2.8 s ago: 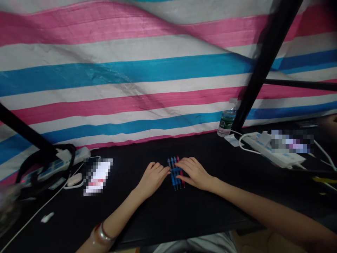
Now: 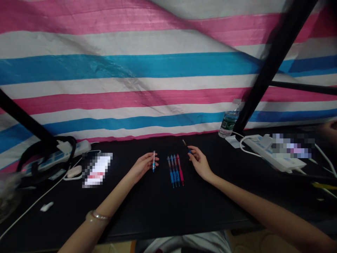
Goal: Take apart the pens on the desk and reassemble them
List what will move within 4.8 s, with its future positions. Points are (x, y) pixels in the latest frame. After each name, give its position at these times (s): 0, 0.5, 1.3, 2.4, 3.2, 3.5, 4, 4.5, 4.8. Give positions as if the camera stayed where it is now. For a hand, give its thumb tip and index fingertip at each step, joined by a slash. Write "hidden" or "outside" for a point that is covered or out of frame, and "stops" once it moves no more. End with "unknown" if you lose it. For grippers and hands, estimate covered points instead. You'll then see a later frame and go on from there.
blue gel pen: (189, 149) (188, 150) (178, 160) (170, 163) (169, 164) (169, 163) (169, 164) (167, 161) (166, 161)
left hand: (155, 156)/(157, 154) (156, 157)/(157, 155) (162, 165)/(163, 162) (164, 167)/(166, 161) (164, 166)/(165, 163) (165, 167)/(165, 164) (165, 167)/(166, 164) (163, 163)/(164, 162) (163, 164)/(164, 162)
right hand: (190, 154)/(188, 148) (189, 154)/(187, 149) (185, 162)/(180, 159) (183, 165)/(178, 161) (183, 165)/(180, 163) (183, 165)/(179, 162) (182, 166)/(178, 163) (184, 162)/(182, 161) (185, 161)/(186, 165)

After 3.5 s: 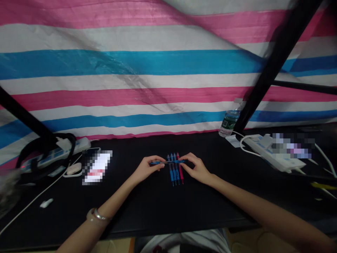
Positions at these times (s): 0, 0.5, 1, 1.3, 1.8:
right hand: (182, 164)/(179, 161) (182, 165)/(178, 162) (184, 160)/(182, 160) (185, 159)/(186, 163) (185, 158)/(189, 166)

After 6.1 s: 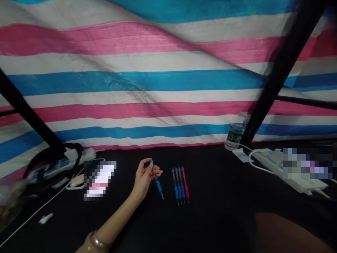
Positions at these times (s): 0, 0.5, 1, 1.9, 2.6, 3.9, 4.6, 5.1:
blue gel pen: (157, 180) (156, 181) (156, 188) (172, 184) (172, 186) hidden hidden hidden
red gel pen: (185, 184) (185, 184) (185, 184) (185, 184) (186, 184) (171, 171) (173, 171) (173, 164)
blue gel pen: (182, 185) (182, 185) (182, 185) (182, 185) (182, 185) (166, 165) (166, 166) (167, 170)
left hand: (154, 163)/(152, 160) (154, 163)/(152, 159) (164, 170)/(164, 168) (172, 171)/(172, 164) (173, 171)/(173, 166) (172, 175)/(172, 173) (173, 177)/(171, 180) (176, 172)/(176, 171)

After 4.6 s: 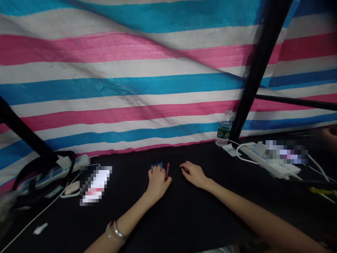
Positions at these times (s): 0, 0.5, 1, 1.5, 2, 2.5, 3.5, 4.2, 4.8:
red gel pen: (167, 171) (167, 164) (171, 178) (171, 160) (177, 165) (177, 163) (178, 163) (177, 164) (176, 165)
blue gel pen: (161, 166) (162, 170) (164, 175) (165, 181) stops
left hand: (169, 176)/(166, 179) (171, 171)/(170, 170) (178, 177)/(179, 173) (161, 161)/(159, 154) (165, 163)/(167, 167) (166, 161)/(167, 169) (168, 162)/(167, 172) stops
right hand: (183, 170)/(180, 167) (185, 168)/(179, 162) (180, 172)/(173, 167) (179, 169)/(177, 168) (186, 156)/(187, 173) (188, 153)/(194, 166) (188, 152)/(195, 168) (185, 156)/(193, 169) (185, 158)/(191, 170)

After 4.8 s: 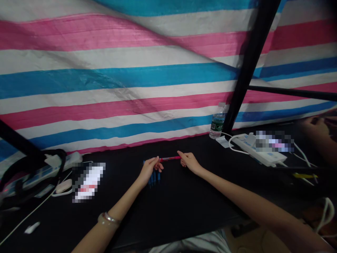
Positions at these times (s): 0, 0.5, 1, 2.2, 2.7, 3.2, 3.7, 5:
left hand: (160, 156)/(161, 166) (160, 156)/(161, 164) (159, 155)/(160, 165) (153, 154)/(157, 167) (154, 154)/(158, 167) (154, 154)/(159, 168) (158, 156)/(159, 163) (159, 157)/(160, 169)
right hand: (178, 151)/(185, 164) (179, 153)/(185, 164) (179, 155)/(184, 165) (175, 162)/(170, 161) (175, 164)/(172, 161) (174, 162)/(171, 161) (179, 160)/(175, 159) (182, 158)/(179, 156)

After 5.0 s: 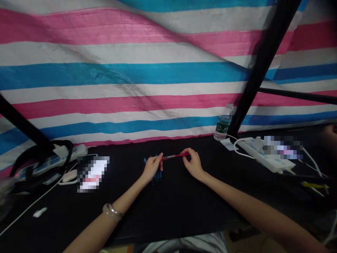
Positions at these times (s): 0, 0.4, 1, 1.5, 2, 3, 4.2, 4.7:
red gel pen: (174, 156) (173, 156) (176, 156) (176, 155) (187, 149) (185, 150) (178, 152) (177, 152)
left hand: (163, 154)/(163, 166) (165, 155)/(165, 163) (167, 159)/(169, 159) (168, 159)/(168, 159) (163, 154)/(163, 157) (163, 154)/(164, 157) stops
right hand: (185, 157)/(182, 155) (188, 156)/(179, 153) (190, 154)/(183, 154) (190, 155)/(184, 154) (186, 151)/(185, 146) (183, 152)/(184, 150) (181, 155)/(181, 153) (185, 157)/(182, 155)

